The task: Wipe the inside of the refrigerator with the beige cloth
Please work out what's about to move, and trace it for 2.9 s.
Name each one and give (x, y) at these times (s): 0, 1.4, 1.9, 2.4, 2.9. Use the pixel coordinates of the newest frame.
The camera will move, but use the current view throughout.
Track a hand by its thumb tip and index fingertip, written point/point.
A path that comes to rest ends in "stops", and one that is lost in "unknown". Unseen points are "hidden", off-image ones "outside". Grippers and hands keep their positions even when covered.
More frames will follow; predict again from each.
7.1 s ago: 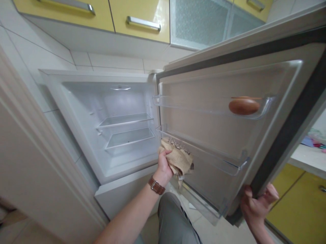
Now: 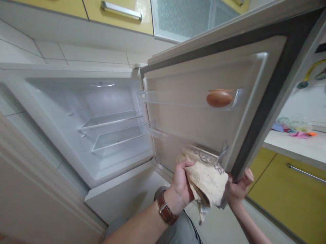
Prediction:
beige patterned cloth: (205, 182) (234, 149) (214, 144) (197, 132) (216, 138)
left hand: (195, 164)/(206, 160) (248, 171)/(266, 167) (212, 157)/(223, 146) (197, 133)/(193, 135) (226, 148)/(217, 152)

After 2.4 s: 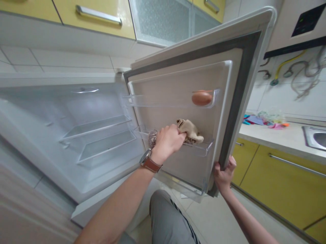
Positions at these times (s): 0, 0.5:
beige patterned cloth: (182, 133) (199, 137)
left hand: (182, 133)/(179, 136) (209, 146)/(200, 151)

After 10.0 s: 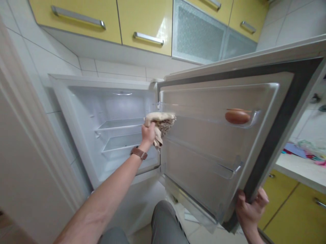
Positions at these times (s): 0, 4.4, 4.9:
beige patterned cloth: (160, 126) (155, 119) (165, 84)
left hand: (155, 123)/(155, 126) (155, 104)/(156, 105) (169, 90)/(170, 85)

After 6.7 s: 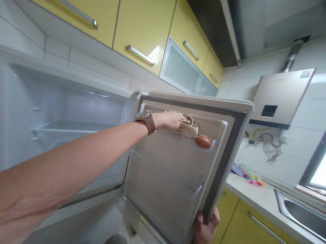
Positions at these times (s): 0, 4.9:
beige patterned cloth: (186, 126) (117, 118)
left hand: (180, 127)/(185, 130) (118, 125)/(120, 120)
right hand: (200, 211)/(211, 205) (202, 200)/(208, 196)

